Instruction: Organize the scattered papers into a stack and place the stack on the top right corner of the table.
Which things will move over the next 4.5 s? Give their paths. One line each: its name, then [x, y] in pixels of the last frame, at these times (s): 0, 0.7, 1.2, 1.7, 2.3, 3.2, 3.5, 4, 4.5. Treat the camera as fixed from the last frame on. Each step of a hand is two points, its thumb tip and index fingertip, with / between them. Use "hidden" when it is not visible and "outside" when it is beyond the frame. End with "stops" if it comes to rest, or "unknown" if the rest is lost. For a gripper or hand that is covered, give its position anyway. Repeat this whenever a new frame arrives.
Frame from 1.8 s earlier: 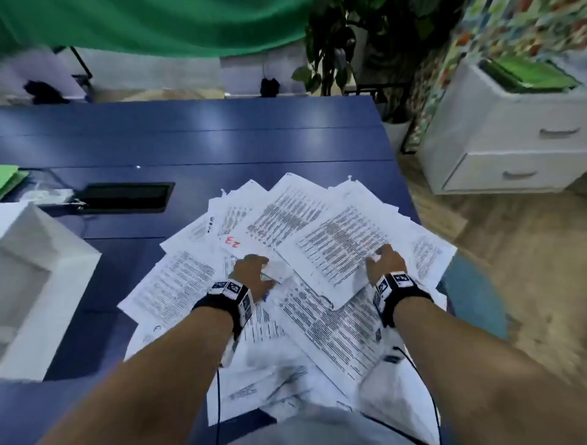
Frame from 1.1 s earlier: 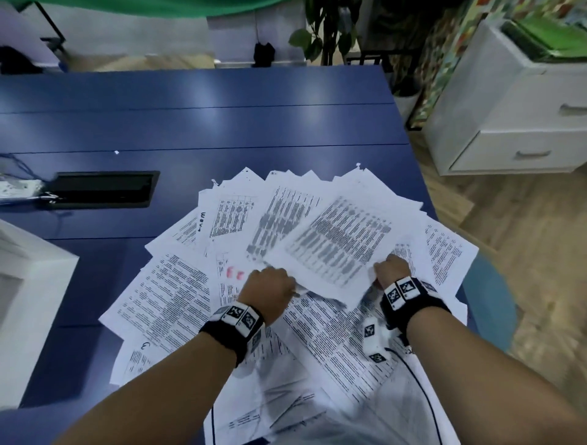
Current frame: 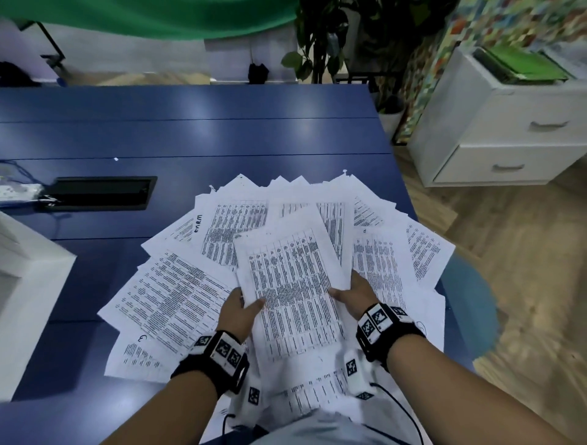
thin stack of printed table sheets: [293, 289] [322, 272] [314, 196] [313, 245] [325, 253] [325, 229] [318, 209] [340, 171] [355, 153]
left hand: [268, 294]/[250, 289] [292, 294]/[268, 271] [281, 228]/[244, 226] [282, 249]/[269, 231] [295, 250]/[280, 225] [301, 263]/[277, 259] [308, 248]/[286, 249] [288, 226]/[289, 229] [277, 254]/[281, 254]
right hand: [328, 291]/[334, 272] [350, 277]/[370, 275] [345, 238]/[357, 221] [356, 250]/[363, 218] [365, 253]/[372, 225] [340, 262]/[350, 244] [341, 257]/[349, 251] [376, 210]/[374, 207] [385, 191]/[384, 189]

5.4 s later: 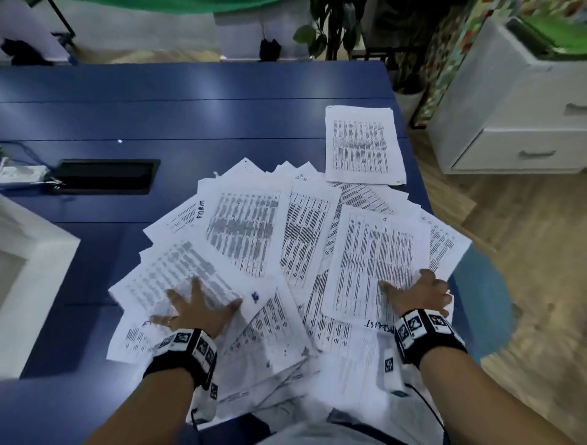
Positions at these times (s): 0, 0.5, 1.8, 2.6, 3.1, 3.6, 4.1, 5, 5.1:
thick bundle of printed table sheets: [240, 229] [252, 295] [292, 278] [278, 313] [283, 317] [306, 328] [306, 325] [315, 310] [306, 310]
left hand: [241, 293]/[193, 275] [208, 301]/[176, 289] [267, 277]/[234, 258] [241, 306]/[226, 296] [244, 312]/[231, 304] [240, 307]/[231, 293] [234, 300]/[223, 289] [215, 269]/[198, 278] [229, 272]/[217, 272]
right hand: [381, 283]/[418, 275] [374, 306]/[420, 305] [365, 263]/[378, 261] [356, 259]/[368, 261] [356, 264]/[357, 241] [410, 254]/[419, 247] [422, 127]/[422, 119] [349, 271]/[376, 252] [344, 269]/[357, 252]

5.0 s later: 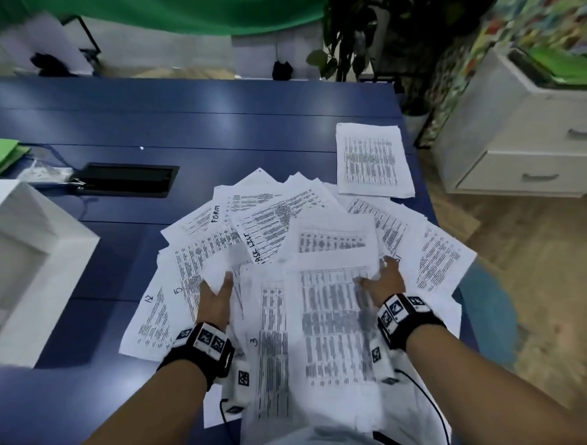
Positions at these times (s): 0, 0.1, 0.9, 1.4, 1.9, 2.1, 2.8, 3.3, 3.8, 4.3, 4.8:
thick bundle of printed table sheets: [321, 317] [313, 316] [312, 307] [319, 323] [327, 302] [313, 309] [285, 340] [289, 327] [292, 325] [286, 330] [286, 331]
left hand: [229, 269]/[211, 278] [242, 272]/[229, 274] [224, 283]/[223, 294] [229, 287]/[227, 295] [228, 293]/[226, 301] [249, 295]/[244, 298] [252, 293]/[239, 295] [237, 302]/[224, 302] [235, 295]/[226, 299] [247, 307]/[232, 296] [247, 313]/[237, 306]
right hand: [357, 277]/[383, 260] [352, 275]/[365, 260] [354, 278]/[355, 275] [358, 292]/[366, 282] [373, 273]/[387, 262] [349, 275]/[356, 272] [293, 304]/[296, 274] [354, 302]/[359, 293] [395, 263]/[387, 263] [345, 259]/[360, 255] [341, 245]/[365, 239]

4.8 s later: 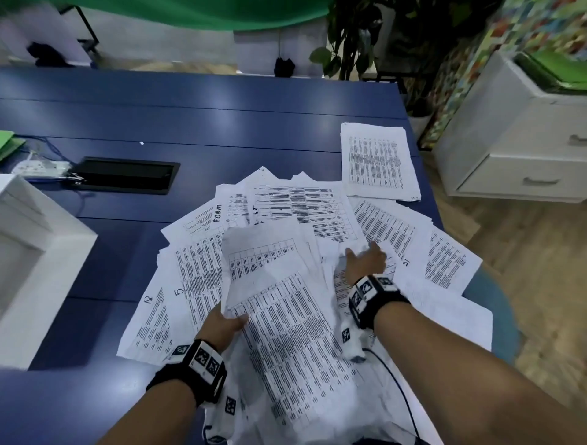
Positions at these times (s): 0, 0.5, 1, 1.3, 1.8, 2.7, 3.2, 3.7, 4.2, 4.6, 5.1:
thick bundle of printed table sheets: [289, 335] [293, 334] [286, 336] [280, 331] [277, 335] [302, 188] [325, 208] [336, 218] [335, 218] [335, 227] [341, 233]
sheet marked TASK LIST: [303, 207] [294, 202] [298, 205] [310, 118] [274, 338] hidden hidden hidden hidden hidden hidden
left hand: [249, 316]/[239, 308] [248, 320]/[243, 316] [237, 330]/[237, 316] [231, 306]/[225, 301] [240, 298]/[229, 292] [251, 233]/[211, 238] [288, 234]/[267, 216] [312, 237]/[289, 209] [311, 226]/[291, 193] [315, 231]/[287, 217] [322, 220]/[278, 196]
right hand: [347, 249]/[371, 243] [338, 257]/[349, 243] [338, 219]/[349, 216] [376, 137]/[393, 124] [309, 279]/[310, 275] [347, 238]/[363, 243] [369, 229]/[384, 205] [362, 249]/[377, 217] [375, 220]/[390, 200] [355, 254]/[369, 232] [371, 224]/[389, 207]

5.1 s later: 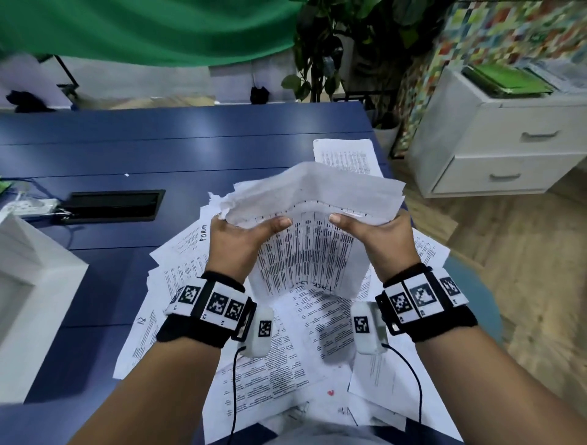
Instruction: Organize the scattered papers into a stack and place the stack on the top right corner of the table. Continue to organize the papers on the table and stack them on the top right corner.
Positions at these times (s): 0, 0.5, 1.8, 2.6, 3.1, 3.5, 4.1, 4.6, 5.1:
thick bundle of printed table sheets: [309, 229] [316, 239] [311, 220] [307, 238] [281, 207] [329, 172] [347, 167] stops
faintly printed sheets: [339, 294] [339, 294] [339, 294] [339, 294] [339, 294] [339, 294] [339, 294] [398, 258] [427, 322]
left hand: [291, 220]/[254, 205] [292, 248]/[265, 236] [290, 228]/[243, 224] [294, 263]/[250, 261] [281, 226]/[260, 241] [281, 241]/[279, 238] [274, 274]/[274, 270] [308, 285]/[290, 258] [310, 308]/[297, 308]
right hand: [333, 219]/[346, 203] [354, 225]/[412, 180] [344, 227]/[349, 212] [320, 266]/[334, 256] [329, 241]/[332, 230] [364, 205]/[364, 200] [370, 190]/[376, 196] [394, 281]/[404, 270] [400, 323]/[438, 313]

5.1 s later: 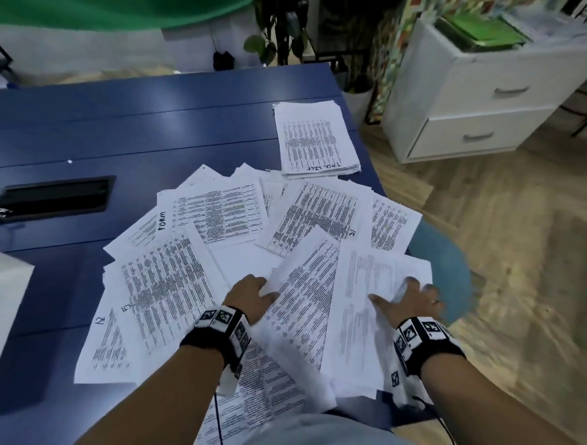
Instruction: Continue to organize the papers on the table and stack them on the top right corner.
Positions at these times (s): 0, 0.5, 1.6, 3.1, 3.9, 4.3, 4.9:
faintly printed sheets: [371, 312] [323, 321] [205, 323] [223, 293] [214, 303] [232, 324] hidden
printed table sheets marked 21: [316, 216] [316, 216] [316, 216] [300, 236] [306, 284] [314, 249] [233, 337]
left hand: [278, 290]/[267, 290] [312, 311]/[301, 288] [141, 323]/[127, 329] [184, 306]/[173, 305] [186, 315]/[171, 305] [191, 340]/[178, 318] [160, 327]/[169, 326]
right hand: [371, 295]/[407, 282] [327, 304]/[347, 276] [315, 296]/[305, 303] [318, 255]/[335, 221] [333, 271]/[337, 258] [350, 234]/[350, 222] [261, 291]/[270, 266]

